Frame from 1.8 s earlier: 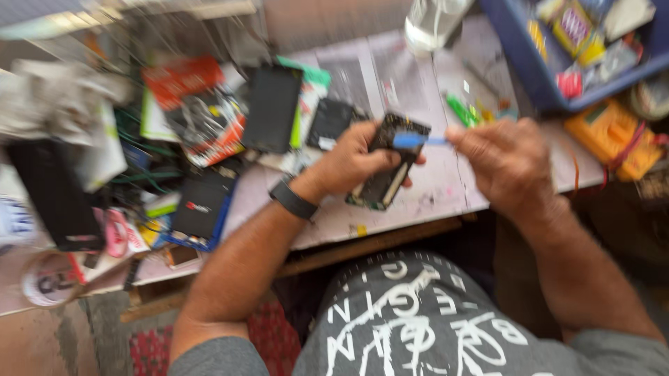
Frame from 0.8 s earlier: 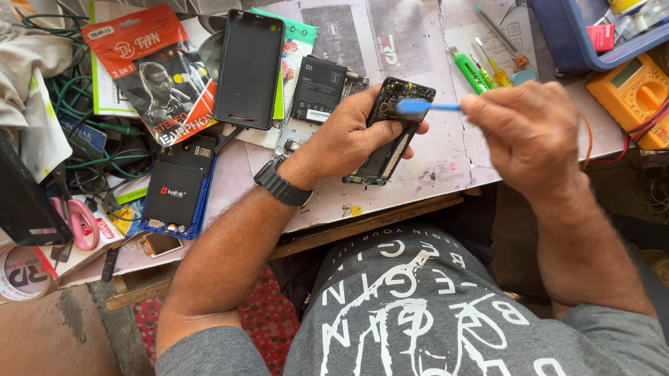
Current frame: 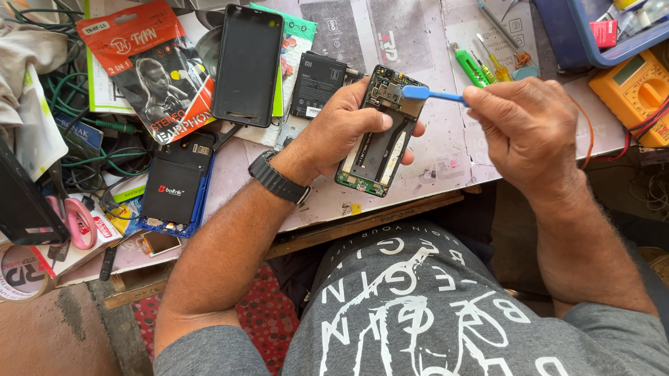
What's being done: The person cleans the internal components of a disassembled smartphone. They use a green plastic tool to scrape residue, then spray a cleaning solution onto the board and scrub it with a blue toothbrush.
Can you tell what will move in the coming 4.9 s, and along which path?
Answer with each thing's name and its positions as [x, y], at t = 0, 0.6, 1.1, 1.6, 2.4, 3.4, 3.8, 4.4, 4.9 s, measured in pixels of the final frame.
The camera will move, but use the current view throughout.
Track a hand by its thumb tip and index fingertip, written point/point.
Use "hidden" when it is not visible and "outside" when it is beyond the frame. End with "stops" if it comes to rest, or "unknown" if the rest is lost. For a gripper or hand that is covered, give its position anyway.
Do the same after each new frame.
blue toothbrush: [453, 97] [461, 96] [449, 102] [444, 112] [448, 108] [444, 117] [448, 110] [441, 112] [440, 112]
left hand: [383, 123]/[410, 93] [380, 127]/[413, 94] [393, 123]/[414, 101] [398, 123]/[415, 104] [385, 131]/[417, 103] [387, 122]/[417, 108] [385, 126]/[417, 108] stops
right hand: [469, 107]/[474, 94] [472, 111]/[476, 97] [464, 114]/[465, 102] [460, 122]/[458, 108] [466, 118]/[466, 103] [453, 127]/[456, 112] [459, 119]/[462, 104] [455, 121]/[457, 106] [452, 122]/[455, 107]

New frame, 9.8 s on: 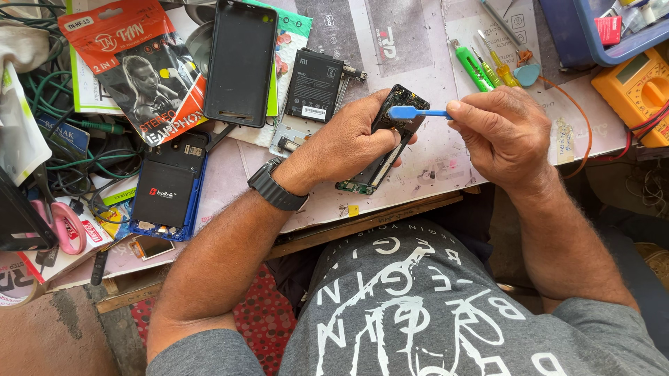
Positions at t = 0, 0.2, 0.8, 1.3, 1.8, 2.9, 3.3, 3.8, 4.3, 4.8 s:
blue toothbrush: [438, 113] [438, 114] [439, 113] [440, 113] [440, 110] [436, 120] [437, 116] [443, 111] [549, 50] [486, 108]
right hand: [444, 122]/[450, 109] [445, 121]/[449, 108] [445, 122]/[450, 107] [446, 121]/[450, 108] [448, 118]/[451, 105] [444, 127]/[446, 114] [445, 124]/[446, 112] [453, 115]/[456, 104] [555, 74]/[564, 57] [503, 109]/[507, 103]

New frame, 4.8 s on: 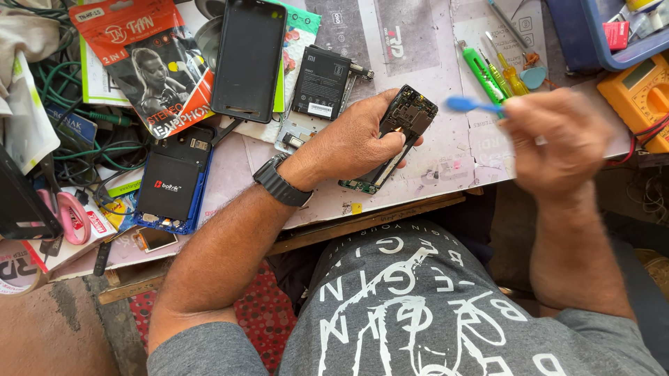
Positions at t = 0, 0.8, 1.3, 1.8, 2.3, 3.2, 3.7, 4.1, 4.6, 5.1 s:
blue toothbrush: [493, 109] [430, 117] [446, 98] [452, 89] [466, 109] [477, 112] [490, 112] [484, 119] [486, 117] [481, 123]
left hand: [402, 136]/[418, 122] [403, 133]/[424, 111] [403, 136]/[423, 113] [400, 132]/[421, 109] [400, 126]/[421, 105] [406, 139]/[430, 112] [409, 137]/[429, 113] stops
right hand: [511, 110]/[515, 104] [451, 117]/[446, 109] [459, 109]/[461, 96] [464, 103]/[470, 89] [474, 116]/[482, 106] [484, 120]/[496, 108] [492, 122]/[503, 112] [491, 125]/[500, 113] [489, 125]/[500, 115] [485, 133]/[492, 122]

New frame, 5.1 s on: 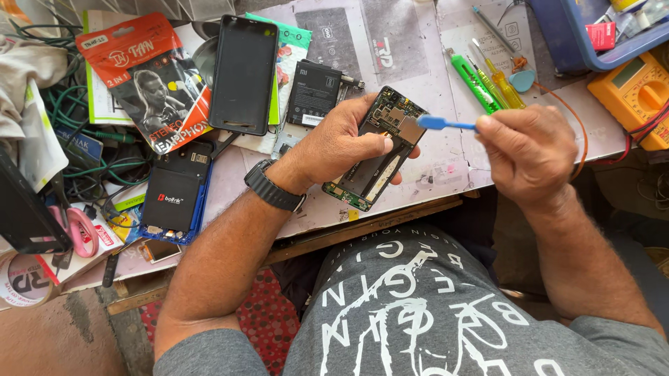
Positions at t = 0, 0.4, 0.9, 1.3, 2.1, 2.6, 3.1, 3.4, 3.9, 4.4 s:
blue toothbrush: [466, 126] [451, 138] [438, 127] [458, 135] [428, 133] [428, 129] [423, 124] [424, 122] [423, 121] [429, 123]
right hand: [471, 136]/[476, 125] [464, 140]/[469, 131] [447, 135]/[452, 124] [462, 141]/[468, 130] [441, 142]/[444, 131] [437, 136]/[439, 124] [431, 133]/[433, 122] [434, 129]/[434, 118] [430, 129]/[432, 117] [435, 130]/[440, 118]

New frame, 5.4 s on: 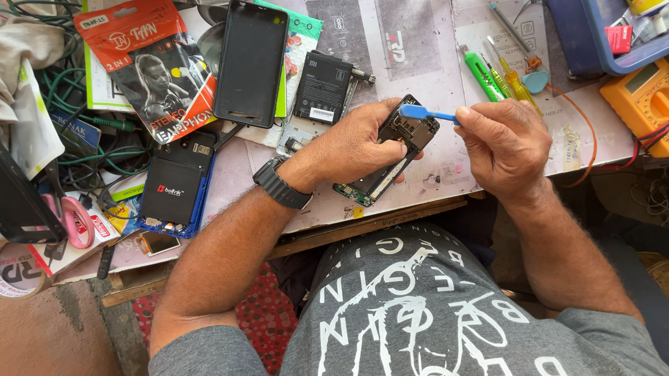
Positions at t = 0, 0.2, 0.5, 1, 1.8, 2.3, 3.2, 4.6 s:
blue toothbrush: [446, 117] [448, 118] [449, 119] [449, 120] [443, 118] [445, 116] [449, 117] [440, 130]
left hand: [400, 148]/[420, 127] [399, 148]/[421, 127] [398, 147]/[421, 125] [399, 148]/[419, 128] [399, 153]/[410, 133] [400, 154]/[406, 137] [401, 155]/[404, 134] [400, 161]/[412, 134]

